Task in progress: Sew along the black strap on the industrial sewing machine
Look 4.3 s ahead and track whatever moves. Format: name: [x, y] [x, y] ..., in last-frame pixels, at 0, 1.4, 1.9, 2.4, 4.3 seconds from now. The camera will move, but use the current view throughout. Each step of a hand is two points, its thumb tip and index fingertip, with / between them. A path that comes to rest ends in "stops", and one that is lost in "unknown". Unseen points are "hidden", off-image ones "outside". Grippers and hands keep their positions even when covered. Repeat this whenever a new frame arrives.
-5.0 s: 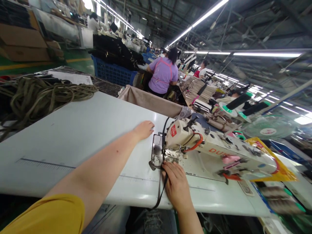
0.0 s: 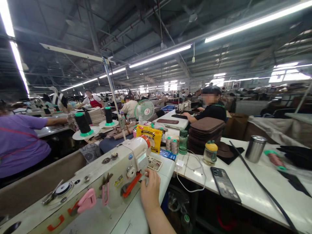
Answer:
right hand: [147, 181]/[145, 171] outside/[144, 222] outside outside outside

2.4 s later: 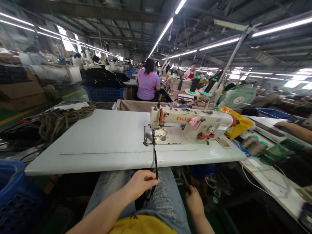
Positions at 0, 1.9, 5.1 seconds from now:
black strap: [156, 158] [156, 147] hidden
left hand: [160, 181]/[154, 185] [160, 170]/[158, 180] unknown
right hand: [188, 190]/[184, 186] [154, 146]/[151, 141] [148, 146]/[153, 147]

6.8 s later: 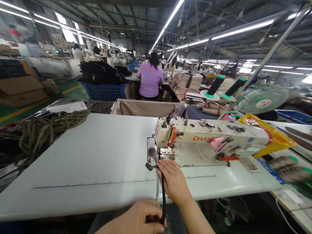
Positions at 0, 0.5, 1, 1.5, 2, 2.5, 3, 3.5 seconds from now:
left hand: [166, 232]/[167, 228] [167, 222]/[165, 227] outside/[161, 231] outside/[156, 229] outside/[159, 231] [166, 233]/[163, 233] stops

